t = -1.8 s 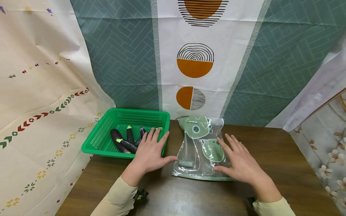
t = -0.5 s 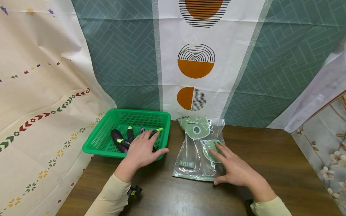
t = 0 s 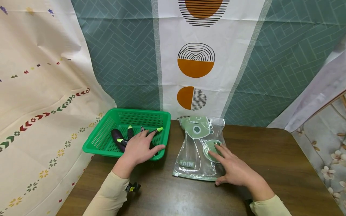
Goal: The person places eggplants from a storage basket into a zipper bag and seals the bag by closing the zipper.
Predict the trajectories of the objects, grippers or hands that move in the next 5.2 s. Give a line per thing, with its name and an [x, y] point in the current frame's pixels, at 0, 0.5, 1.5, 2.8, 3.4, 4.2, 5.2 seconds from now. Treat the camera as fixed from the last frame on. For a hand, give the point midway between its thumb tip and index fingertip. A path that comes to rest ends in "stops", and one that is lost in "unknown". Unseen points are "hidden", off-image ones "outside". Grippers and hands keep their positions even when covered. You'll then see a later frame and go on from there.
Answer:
left hand: [157, 139] [155, 138] [153, 137] [150, 139] [149, 143] [148, 142] [143, 143]

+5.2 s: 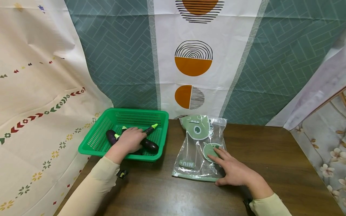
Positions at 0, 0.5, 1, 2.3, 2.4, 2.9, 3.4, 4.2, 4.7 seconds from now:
dark purple eggplant: [146, 143] [145, 140] [145, 137] [148, 126] [149, 125] [149, 125] [149, 124] [151, 123] [153, 123]
left hand: [140, 143] [141, 142] [143, 140] [148, 128] [148, 128] [148, 127] [149, 127] [150, 126] [153, 126]

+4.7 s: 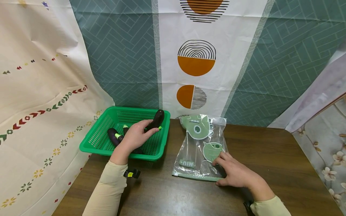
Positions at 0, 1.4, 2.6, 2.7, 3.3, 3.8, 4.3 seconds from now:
dark purple eggplant: [155, 122] [156, 123] [162, 123] [163, 123] [175, 131] [183, 140] [192, 151]
left hand: [154, 125] [156, 126] [163, 129] [164, 130] [174, 137] [183, 147] [190, 157]

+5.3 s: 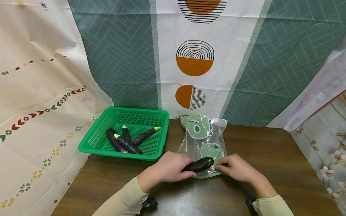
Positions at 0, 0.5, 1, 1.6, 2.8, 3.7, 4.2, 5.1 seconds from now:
dark purple eggplant: [197, 166] [196, 172] [194, 174] [192, 171] [189, 170] [187, 166] stops
left hand: [191, 172] [190, 178] [187, 179] [186, 177] [185, 174] [183, 169] stops

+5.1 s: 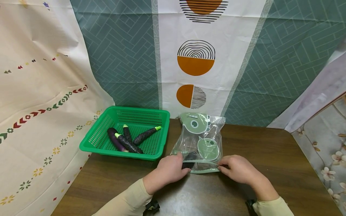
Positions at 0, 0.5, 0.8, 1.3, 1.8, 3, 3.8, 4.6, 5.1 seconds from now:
dark purple eggplant: [187, 164] [186, 166] [185, 168] [186, 166] [192, 167] [194, 162] [195, 158] [196, 154] [196, 152]
left hand: [183, 166] [183, 171] [180, 176] [183, 174] [188, 175] [191, 175] [193, 173] stops

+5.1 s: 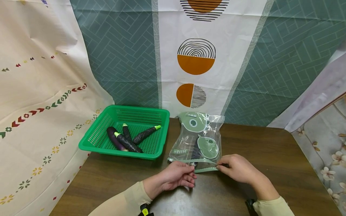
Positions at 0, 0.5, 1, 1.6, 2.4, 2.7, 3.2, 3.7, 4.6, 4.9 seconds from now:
dark purple eggplant: [196, 152] [196, 151] [198, 148] [199, 145] stops
left hand: [194, 171] [194, 169] [194, 168] [195, 168] [196, 167] [196, 169] [195, 167] [178, 146] [155, 119] [154, 117]

